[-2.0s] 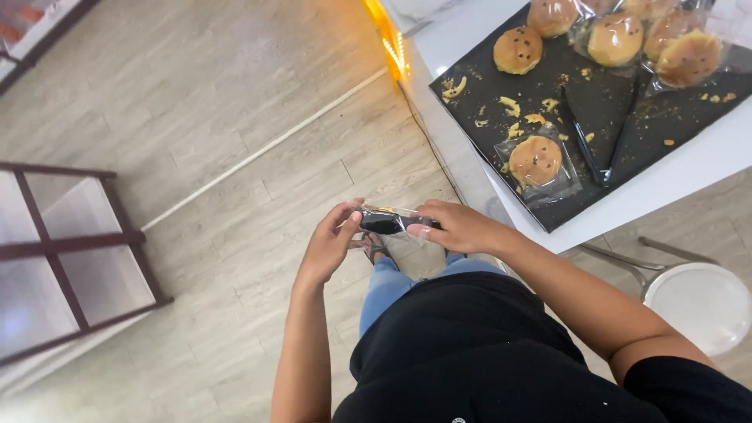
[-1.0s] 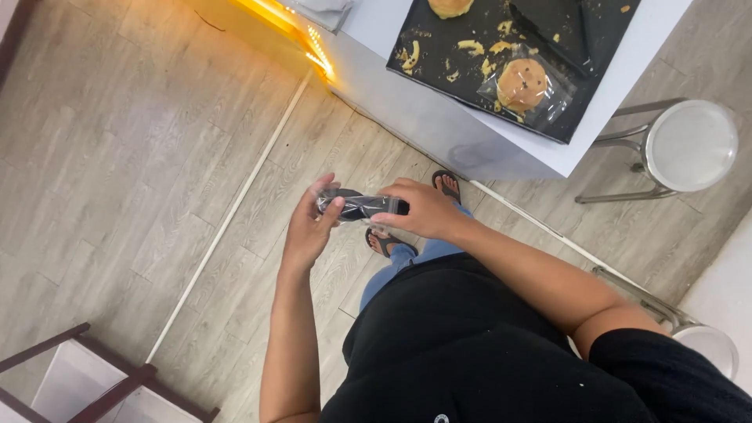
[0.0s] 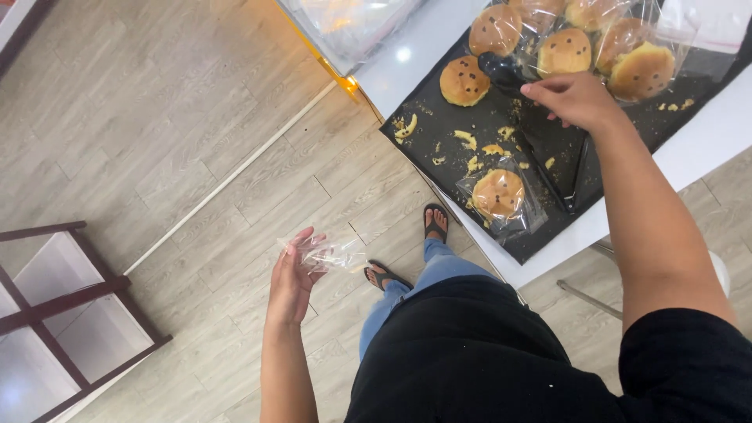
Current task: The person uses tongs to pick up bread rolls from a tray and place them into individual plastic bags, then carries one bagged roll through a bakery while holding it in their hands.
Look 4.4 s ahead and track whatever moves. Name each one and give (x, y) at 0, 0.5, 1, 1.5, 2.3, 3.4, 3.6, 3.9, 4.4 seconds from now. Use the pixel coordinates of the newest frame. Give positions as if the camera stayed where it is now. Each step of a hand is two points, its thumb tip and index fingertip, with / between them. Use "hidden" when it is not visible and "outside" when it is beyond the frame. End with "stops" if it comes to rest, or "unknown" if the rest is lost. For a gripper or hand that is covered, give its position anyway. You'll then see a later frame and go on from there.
black plastic tongs: (517, 81) (510, 76) (490, 93) (479, 105) (419, 204) (235, 369) (235, 367) (285, 346) (440, 164)
clear plastic bag: (329, 254) (327, 257) (333, 248) (337, 251) (295, 239) (261, 344) (251, 327) (274, 291) (333, 249)
round bread roll with dark chips: (464, 81) (464, 81) (453, 92) (456, 82) (375, 204) (242, 348) (254, 320) (279, 285) (333, 245)
left hand: (291, 244)/(312, 231) (295, 248)/(314, 234) (299, 242)/(320, 227) (297, 244)/(321, 229) (265, 235)/(275, 213) (236, 350)/(253, 311) (226, 335)/(252, 300) (251, 293)/(276, 265) (311, 246)/(329, 235)
right hand: (524, 88)/(526, 90) (516, 85)/(525, 91) (502, 106)/(512, 89) (479, 120)/(492, 100) (432, 220)/(417, 189) (243, 377)/(259, 347) (246, 385)/(262, 343) (292, 363)/(310, 312) (432, 194)/(453, 147)

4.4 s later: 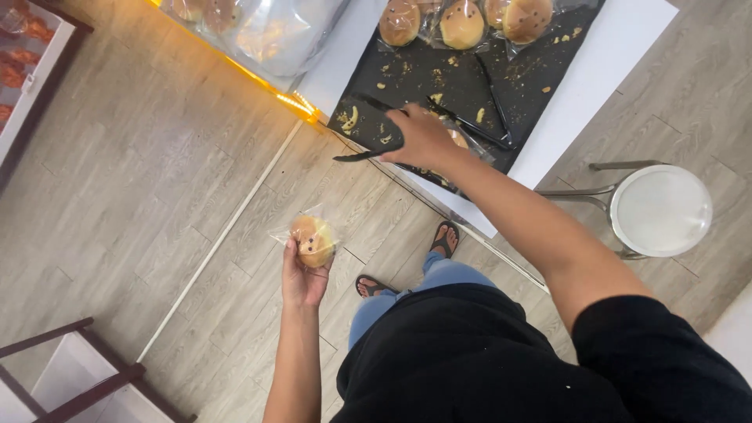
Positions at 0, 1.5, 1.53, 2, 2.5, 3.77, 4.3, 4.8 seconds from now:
black plastic tongs: (378, 129) (403, 91) stops
clear plastic bag: (310, 240) (265, 211) (264, 204) (313, 172) (431, 249) (450, 215) (453, 170) (429, 264)
round bread roll with dark chips: (313, 240) (270, 212) (268, 205) (316, 173) (423, 242) (438, 215) (444, 174) (422, 267)
left hand: (288, 240)/(305, 229) (241, 209)/(265, 199) (242, 204)/(265, 195) (294, 162)/(315, 152) (408, 237)/(428, 225) (433, 215)/(446, 178) (436, 181)/(428, 155) (419, 289)/(394, 256)
right hand: (380, 159)/(388, 116) (367, 117)/(373, 116) (366, 114)/(371, 114) outside outside (454, 226)/(501, 176) (597, 58)/outside (447, 170)/(451, 172)

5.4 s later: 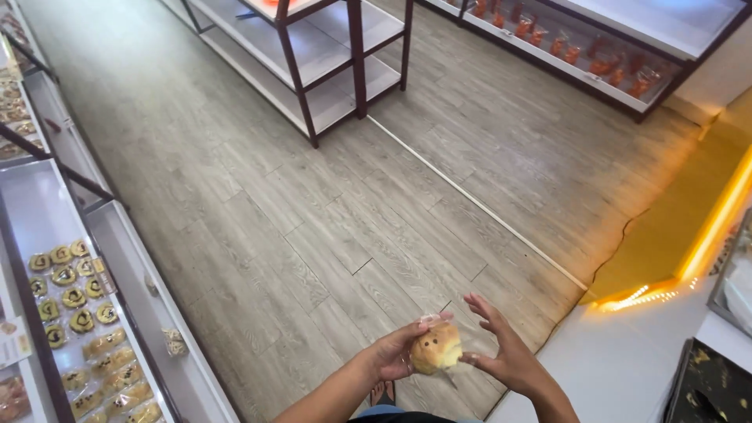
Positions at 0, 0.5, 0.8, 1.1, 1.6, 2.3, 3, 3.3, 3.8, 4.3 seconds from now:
clear plastic bag: (437, 347) (420, 293) (460, 222) (462, 178) (445, 159) (296, 142) (276, 66) (260, 48) (183, 28) (155, 16)
round bread roll with dark chips: (436, 348) (419, 294) (462, 225) (462, 179) (445, 160) (296, 143) (278, 67) (260, 48) (183, 29) (155, 17)
left hand: (428, 325)/(450, 316) (414, 273)/(437, 293) (455, 203)/(459, 211) (453, 168)/(448, 166) (434, 146)/(437, 144) (289, 139)/(282, 136) (265, 62)/(272, 65) (242, 47)/(243, 51) (165, 28)/(171, 27) (139, 10)/(149, 15)
right hand: (459, 357)/(471, 295) (434, 295)/(420, 274) (466, 214)/(459, 208) (465, 173)/(460, 168) (451, 155)/(448, 150) (299, 135)/(297, 129) (281, 60)/(284, 61) (257, 37)/(259, 38) (187, 17)/(188, 13) (170, 5)/outside

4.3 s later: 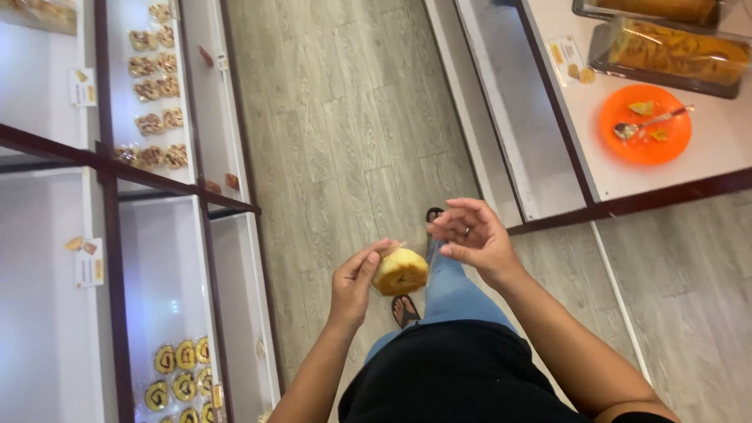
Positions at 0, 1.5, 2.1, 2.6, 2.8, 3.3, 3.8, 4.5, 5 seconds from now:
clear plastic bag: (399, 268) (325, 124) (344, 145) (379, 208) (360, 214) (248, 235) (249, 270) (357, 378) outside
round bread roll with dark chips: (399, 271) (322, 126) (342, 149) (378, 213) (359, 218) (247, 237) (247, 273) (354, 378) outside
left hand: (376, 252)/(387, 240) (320, 105)/(338, 102) (342, 120)/(361, 121) (379, 186)/(396, 184) (359, 191)/(376, 186) (240, 216)/(258, 205) (248, 253)/(266, 255) (368, 372)/(386, 377) outside
right hand: (436, 252)/(448, 202) (344, 101)/(341, 71) (359, 135)/(360, 96) (400, 189)/(398, 156) (378, 186)/(375, 158) (259, 212)/(251, 176) (270, 252)/(274, 216) (382, 378)/(404, 350) outside

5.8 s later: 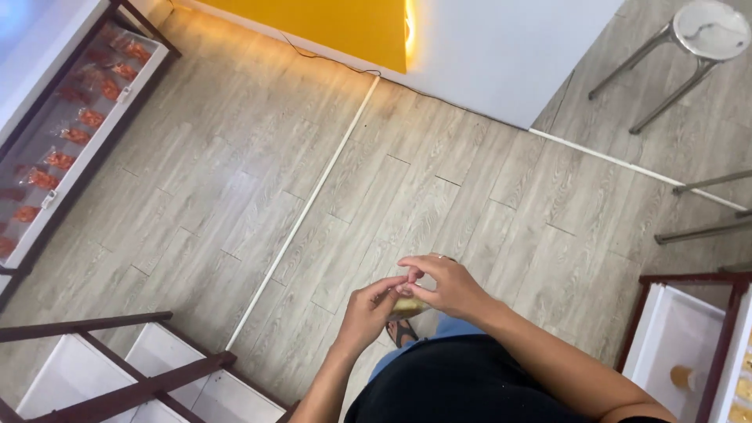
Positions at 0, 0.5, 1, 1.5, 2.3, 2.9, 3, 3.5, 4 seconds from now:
clear plastic bag: (407, 304) (394, 220) (412, 270) (542, 366) (609, 285) (643, 213) (647, 219) (666, 268) (679, 367)
round bread roll with dark chips: (407, 307) (396, 222) (414, 270) (545, 367) (614, 285) (645, 212) (649, 218) (668, 267) (682, 367)
left hand: (403, 290)/(411, 279) (381, 210)/(386, 203) (394, 265)/(390, 258) (527, 372)/(524, 360) (610, 287)/(595, 275) (646, 201)/(606, 199) (644, 206)/(618, 204) (660, 261)/(639, 254) (684, 371)/(638, 357)
right hand: (408, 287)/(395, 263) (385, 205)/(366, 194) (391, 261)/(367, 268) (507, 363)/(476, 369) (583, 270)/(545, 277) (603, 203)/(569, 200) (612, 211)/(573, 207) (629, 259)/(589, 260) (633, 353)/(600, 354)

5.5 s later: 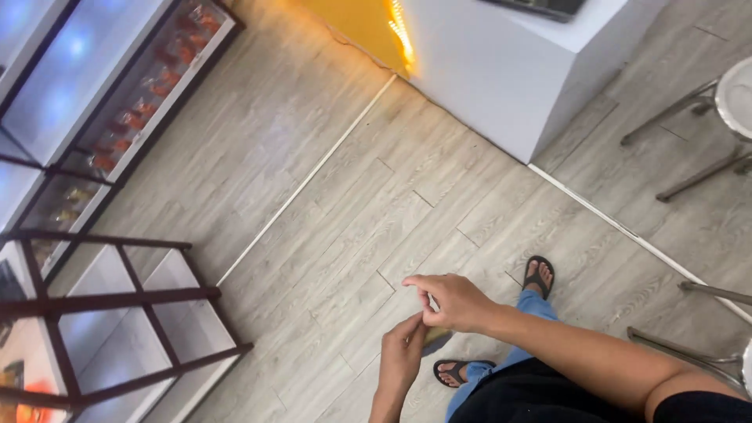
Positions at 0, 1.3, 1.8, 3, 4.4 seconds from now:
clear plastic bag: (435, 337) outside outside (632, 157) (681, 7)
round bread roll with dark chips: (435, 336) hidden hidden (637, 161) (685, 8)
left hand: (426, 321)/(438, 315) outside outside (613, 150)/(625, 154) outside
right hand: (428, 313)/(403, 287) outside outside (587, 137)/(598, 119) outside

